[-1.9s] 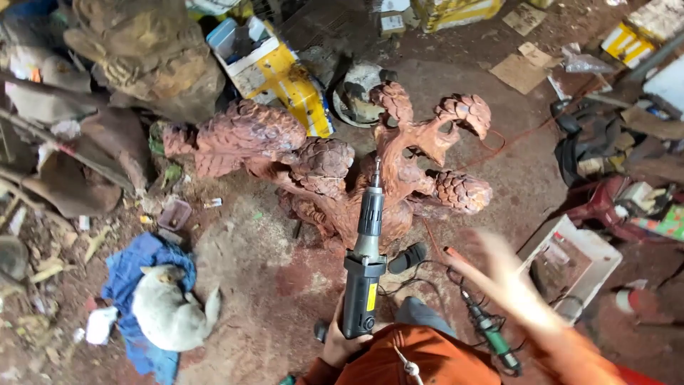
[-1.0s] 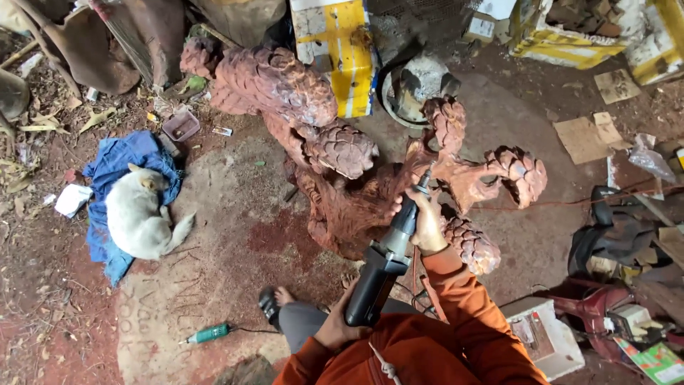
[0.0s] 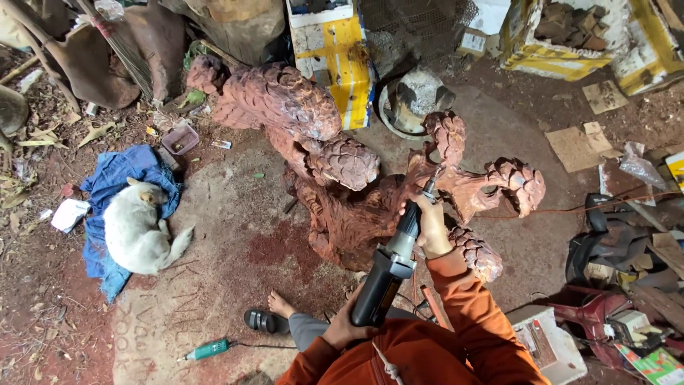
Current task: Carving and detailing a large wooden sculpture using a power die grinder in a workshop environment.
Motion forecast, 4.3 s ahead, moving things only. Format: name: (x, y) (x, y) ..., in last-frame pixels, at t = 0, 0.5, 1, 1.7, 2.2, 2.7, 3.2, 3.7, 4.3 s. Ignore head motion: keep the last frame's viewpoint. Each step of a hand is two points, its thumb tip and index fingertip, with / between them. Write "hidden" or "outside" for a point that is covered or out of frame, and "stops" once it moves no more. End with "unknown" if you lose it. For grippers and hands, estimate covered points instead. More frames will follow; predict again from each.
black and silver die grinder: (395, 258) (395, 256) (392, 251) (395, 253) (396, 259) (396, 262) (380, 253) (371, 249) (389, 250)
left hand: (375, 333)/(366, 281) (374, 330)/(366, 279) (368, 325)/(361, 271) (377, 327)/(363, 280) (390, 328)/(369, 279) (383, 332)/(365, 282) (350, 322)/(344, 270) (330, 310)/(335, 259) (346, 312)/(352, 257)
right hand: (414, 196)/(407, 189) (414, 193)/(404, 186) (416, 192)/(406, 180) (419, 195)/(408, 179) (416, 198)/(404, 182) (419, 201)/(408, 181) (413, 195)/(406, 186) (415, 197)/(408, 184) (440, 202)/(437, 195)

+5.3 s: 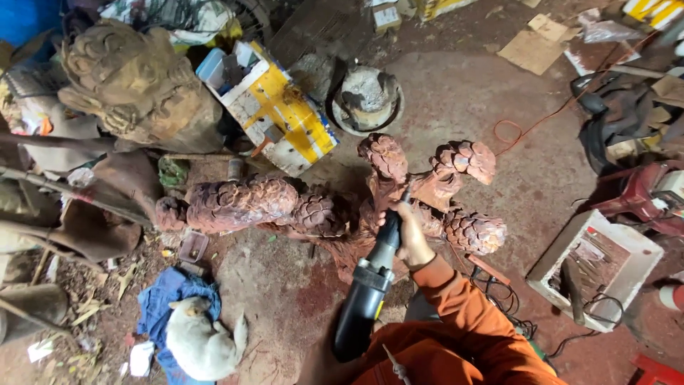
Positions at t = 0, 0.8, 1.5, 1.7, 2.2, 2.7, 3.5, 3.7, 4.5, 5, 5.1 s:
black and silver die grinder: (374, 274) (368, 264) (373, 258) (372, 258) (367, 258) (371, 249) (369, 268) (376, 269) (374, 277) stops
left hand: (375, 356)/(339, 299) (359, 342)/(341, 289) (367, 345)/(333, 279) (359, 346)/(331, 281) (349, 348)/(319, 288) (343, 346)/(326, 273) (364, 344)/(335, 290) (367, 347)/(340, 296) (360, 356)/(336, 304) (357, 348)/(332, 302) (358, 348)/(335, 302)
right hand: (391, 205)/(389, 204) (385, 197)/(381, 198) (395, 192)/(395, 198) (391, 189)/(388, 194) (390, 189)/(385, 192) (396, 185)/(389, 192) (389, 199)/(389, 202) (398, 202)/(391, 198) (392, 213)/(388, 203) (385, 211)/(392, 205) (386, 213)/(385, 202)

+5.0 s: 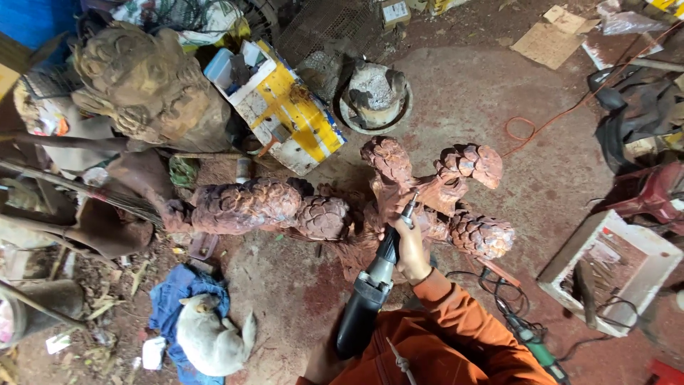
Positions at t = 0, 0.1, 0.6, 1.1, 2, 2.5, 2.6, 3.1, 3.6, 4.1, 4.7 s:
black and silver die grinder: (374, 283) (372, 282) (367, 279) (363, 279) (369, 278) (368, 276) (368, 273) (370, 276) (374, 275) (375, 276) (399, 287)
left hand: (358, 351)/(335, 305) (359, 352)/(338, 305) (360, 349)/(338, 303) (363, 345)/(338, 304) (365, 344)/(341, 300) (369, 343)/(344, 299) (370, 337)/(346, 298) (371, 339)/(345, 295) (373, 338)/(348, 295) (377, 340)/(350, 298) (410, 351)/(378, 314)
right hand: (390, 218)/(398, 211) (391, 220)/(391, 208) (380, 220)/(385, 206) (370, 218)/(381, 208) (382, 215)/(387, 210) (374, 212)/(384, 206) (373, 209)/(387, 203) (382, 212)/(388, 205) (386, 213)/(396, 208) (383, 212)/(394, 207) (395, 223)/(402, 211)

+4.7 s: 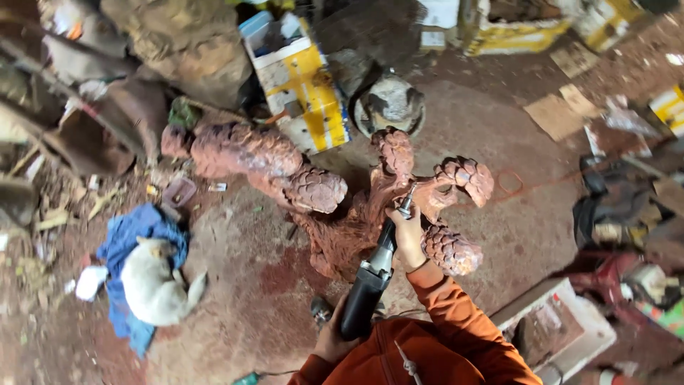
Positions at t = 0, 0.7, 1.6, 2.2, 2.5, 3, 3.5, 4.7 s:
black and silver die grinder: (374, 273) (373, 285) (367, 282) (368, 279) (365, 280) (363, 286) (364, 285) (334, 254)
left hand: (365, 336)/(345, 294) (380, 349)/(349, 311) (377, 346)/(346, 309) (374, 342)/(344, 306) (373, 346)/(345, 307) (373, 351)/(344, 313) (372, 351)/(342, 313) (314, 316)/(303, 271)
right hand: (392, 212)/(400, 205) (373, 225)/(393, 204) (364, 222)/(392, 198) (366, 217)/(392, 195) (363, 220)/(402, 199) (358, 227)/(403, 204) (358, 226)/(399, 202) (358, 198)/(395, 188)

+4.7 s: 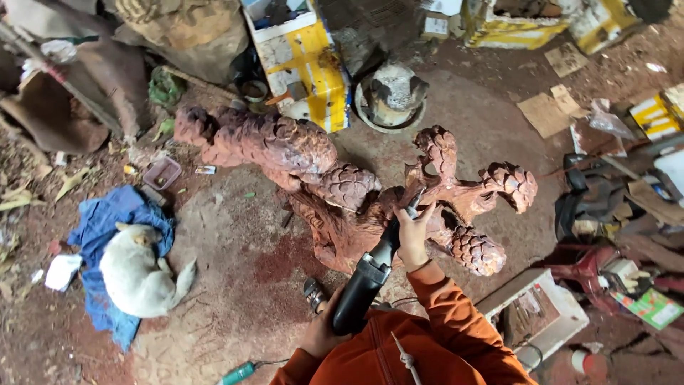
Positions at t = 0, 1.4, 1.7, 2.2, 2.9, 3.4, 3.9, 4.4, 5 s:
black and silver die grinder: (373, 268) (367, 261) (365, 255) (367, 253) (366, 261) (368, 266) (370, 288) (392, 314) (406, 327)
left hand: (354, 333)/(339, 286) (344, 317)/(335, 275) (349, 315)/(333, 271) (350, 316)/(335, 272) (349, 322)/(333, 277) (354, 327)/(337, 284) (365, 351)/(344, 309) (408, 373)/(375, 339) (427, 384)/(393, 352)
right hand: (399, 211)/(434, 200) (394, 206)/(439, 203) (385, 200)/(389, 201) (387, 199)/(392, 198) (387, 208)/(392, 205) (389, 212)/(392, 210) (381, 231)/(385, 226) (381, 257)/(382, 249) (389, 278)/(389, 269)

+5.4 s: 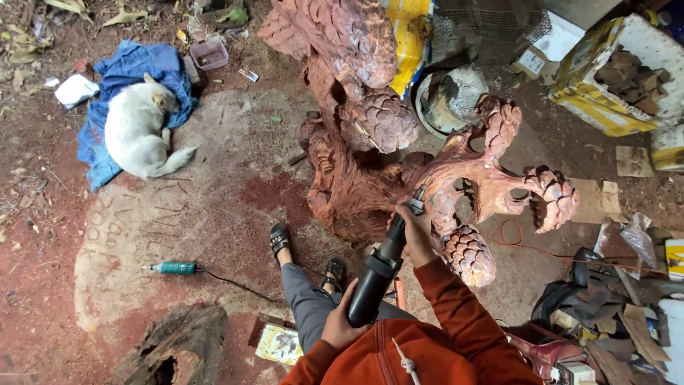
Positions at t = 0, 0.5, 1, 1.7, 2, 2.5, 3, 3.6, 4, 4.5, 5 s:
black and silver die grinder: (384, 263) (381, 260) (379, 259) (389, 254) (382, 254) (400, 215) (409, 189) (424, 197) (424, 203) (424, 206) (445, 215)
left hand: (370, 326)/(356, 280) (369, 324)/(355, 277) (368, 322)/(354, 275) (367, 313)/(357, 267) (352, 311)/(347, 264) (353, 260)/(365, 212) (356, 219)/(381, 184) (365, 230)/(404, 196) (366, 246)/(398, 195) (365, 260)/(393, 202) (416, 287)/(434, 231)
right hand: (398, 206)/(396, 209) (394, 203)/(390, 207) (395, 203)/(399, 198) (413, 202)/(414, 198) (418, 202)/(416, 200) (454, 191)/(451, 189) (460, 180)/(454, 178) (467, 181)/(466, 180) (470, 183)/(464, 180) (470, 180)/(463, 175) (473, 175)/(466, 173)

